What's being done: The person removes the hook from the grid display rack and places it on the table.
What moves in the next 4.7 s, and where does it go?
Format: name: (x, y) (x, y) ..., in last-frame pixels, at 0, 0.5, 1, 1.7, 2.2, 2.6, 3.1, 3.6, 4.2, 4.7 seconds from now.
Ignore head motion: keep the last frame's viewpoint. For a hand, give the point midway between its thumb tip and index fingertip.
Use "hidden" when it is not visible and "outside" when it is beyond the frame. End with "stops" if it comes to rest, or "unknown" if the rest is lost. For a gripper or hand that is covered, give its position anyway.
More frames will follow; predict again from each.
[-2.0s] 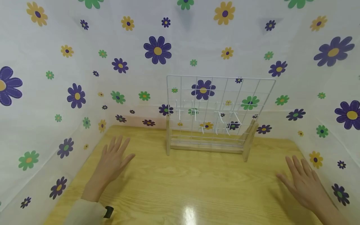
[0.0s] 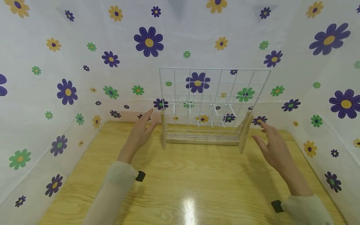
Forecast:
white wire display hook: (231, 107) (231, 107) (231, 107) (231, 107) (230, 107) (230, 107) (230, 103) (232, 102) (240, 106) (245, 110)
left hand: (157, 114) (161, 109) (164, 107) stops
right hand: (255, 128) (245, 121) (236, 116) (233, 115) (232, 116) (233, 114) (236, 110) (239, 110) (246, 113) (253, 118)

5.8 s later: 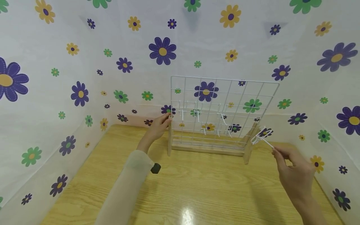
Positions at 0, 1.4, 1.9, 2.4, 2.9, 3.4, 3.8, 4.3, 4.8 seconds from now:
white wire display hook: (263, 139) (259, 160) (258, 164) (256, 169) (254, 171) (253, 172) stops
right hand: (273, 147) (268, 166) (266, 170) (263, 171) (262, 172) (260, 173) (261, 177) (261, 180) (260, 184)

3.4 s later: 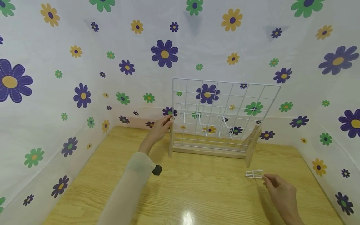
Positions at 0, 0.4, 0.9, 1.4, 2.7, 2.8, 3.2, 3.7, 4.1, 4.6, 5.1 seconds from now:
right hand: (262, 176) (263, 179) (263, 183) (261, 187) (259, 197) (259, 197) (259, 197) (259, 192) (258, 178) (254, 158) (245, 143)

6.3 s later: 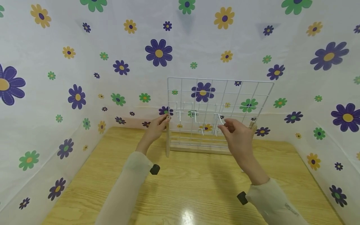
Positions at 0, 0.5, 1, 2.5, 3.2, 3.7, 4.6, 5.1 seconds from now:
white wire display hook: (219, 116) (219, 115) (221, 113) (233, 110) (246, 117) (249, 128) (252, 143) (251, 152)
right hand: (221, 124) (220, 122) (224, 117) (239, 117) (252, 125) (254, 136) (260, 151) (258, 159)

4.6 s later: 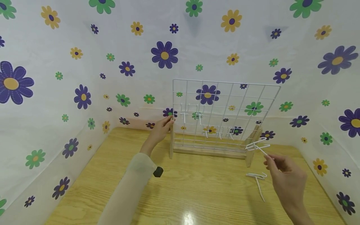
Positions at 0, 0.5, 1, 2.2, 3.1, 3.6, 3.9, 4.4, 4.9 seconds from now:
white wire display hook: (258, 146) (256, 156) (249, 162) (236, 172) (233, 175) stops
right hand: (265, 155) (263, 163) (255, 169) (242, 177) (238, 179) (237, 183) (236, 187) (234, 191) (234, 193)

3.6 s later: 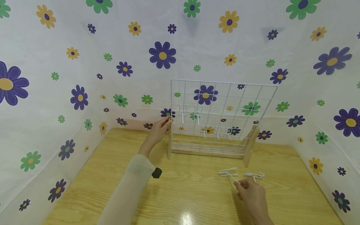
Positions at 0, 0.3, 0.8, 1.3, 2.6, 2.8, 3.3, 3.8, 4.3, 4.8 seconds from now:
right hand: (235, 183) (235, 186) (232, 190) (232, 192) (232, 196) (232, 196) (233, 193) (235, 186) (232, 171) (226, 154)

